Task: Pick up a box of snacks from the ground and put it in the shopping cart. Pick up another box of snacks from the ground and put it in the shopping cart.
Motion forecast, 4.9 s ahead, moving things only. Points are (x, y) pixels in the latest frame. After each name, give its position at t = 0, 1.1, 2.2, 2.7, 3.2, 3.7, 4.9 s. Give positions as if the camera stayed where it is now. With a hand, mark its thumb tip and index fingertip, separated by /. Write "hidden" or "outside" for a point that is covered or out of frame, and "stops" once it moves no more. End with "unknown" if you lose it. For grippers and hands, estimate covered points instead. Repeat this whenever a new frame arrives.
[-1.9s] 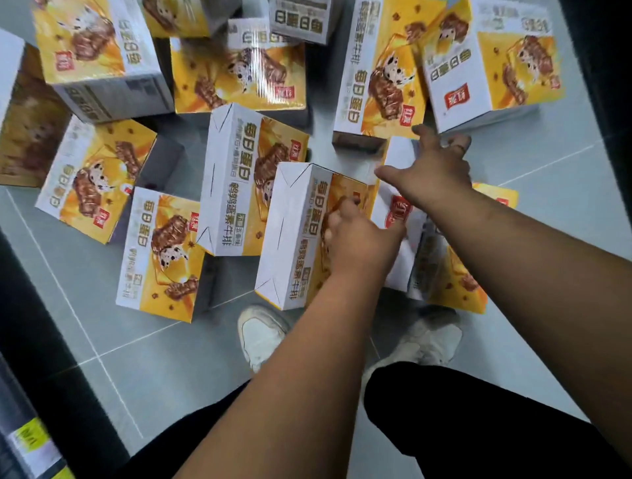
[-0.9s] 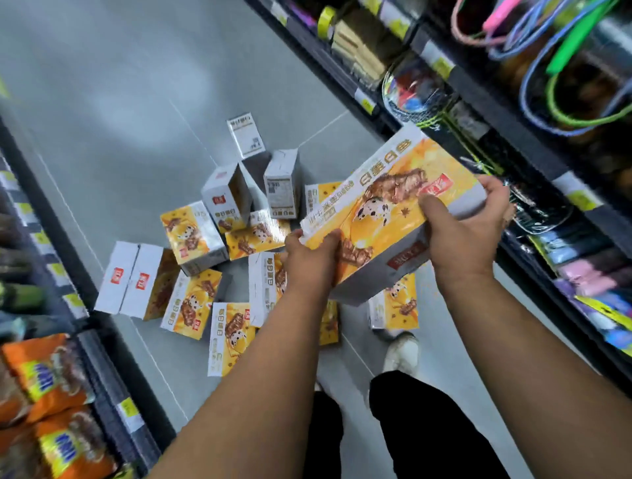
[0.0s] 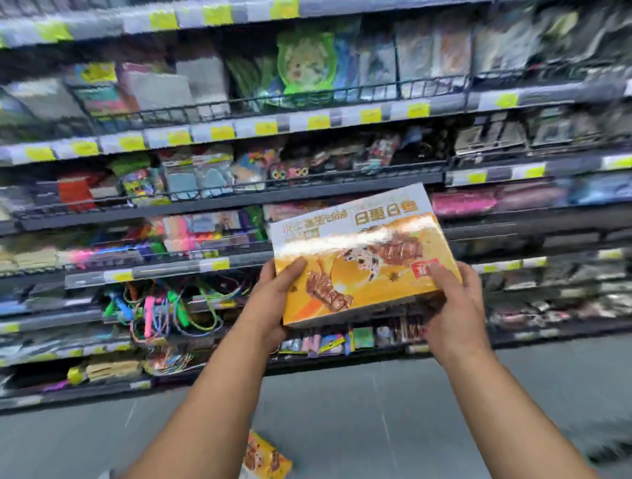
yellow and white snack box: (363, 255) outside outside outside outside outside outside
left hand: (315, 265)/(306, 258) outside outside outside outside outside outside
right hand: (439, 267)/(453, 265) outside outside outside outside outside outside

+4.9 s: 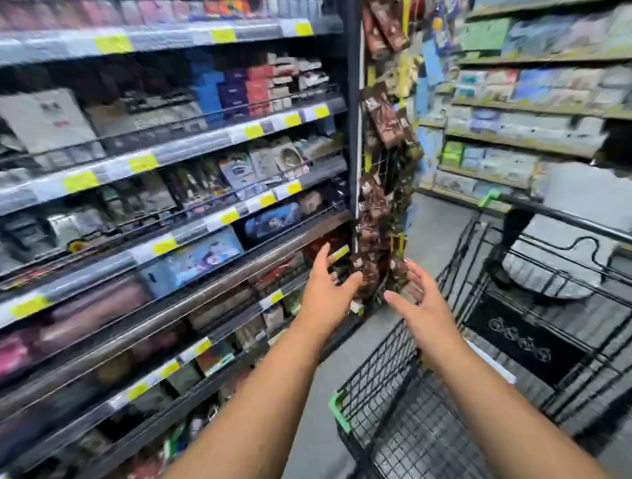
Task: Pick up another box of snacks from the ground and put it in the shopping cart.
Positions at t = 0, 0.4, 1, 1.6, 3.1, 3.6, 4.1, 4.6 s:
left hand: (359, 272)/(327, 243) outside unknown
right hand: (384, 290)/(402, 260) outside/(18, 329) unknown

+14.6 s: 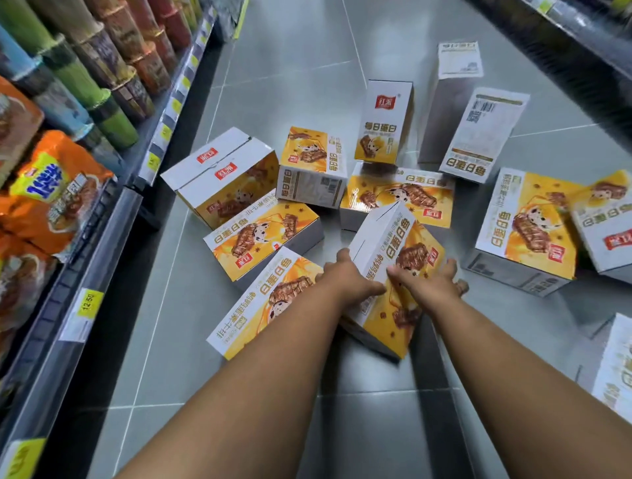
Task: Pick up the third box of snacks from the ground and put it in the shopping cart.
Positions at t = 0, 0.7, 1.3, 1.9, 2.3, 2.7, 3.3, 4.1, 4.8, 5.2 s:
yellow and white snack box: (391, 277) (426, 203) hidden hidden hidden hidden hidden hidden hidden hidden
left hand: (390, 287)/(346, 256) (411, 224)/(378, 195) unknown
right hand: (386, 270)/(451, 258) (411, 185)/(486, 188) unknown

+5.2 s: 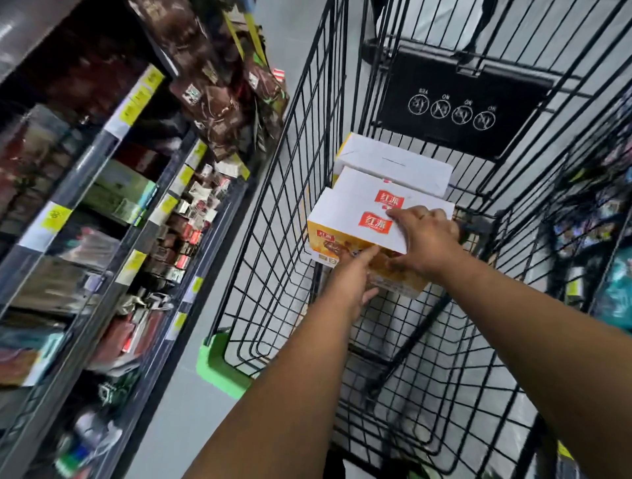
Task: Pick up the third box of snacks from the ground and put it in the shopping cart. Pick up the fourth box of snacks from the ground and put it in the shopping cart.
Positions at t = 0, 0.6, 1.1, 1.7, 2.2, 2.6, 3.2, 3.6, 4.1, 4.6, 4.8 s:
yellow and white snack box: (369, 240) (373, 253) (407, 289) hidden hidden hidden hidden hidden hidden hidden hidden
left hand: (376, 248)/(364, 247) (359, 238)/(366, 249) (254, 115)/(260, 144) unknown
right hand: (385, 254)/(391, 204) (386, 270)/(391, 218) (337, 227)/(357, 118) unknown

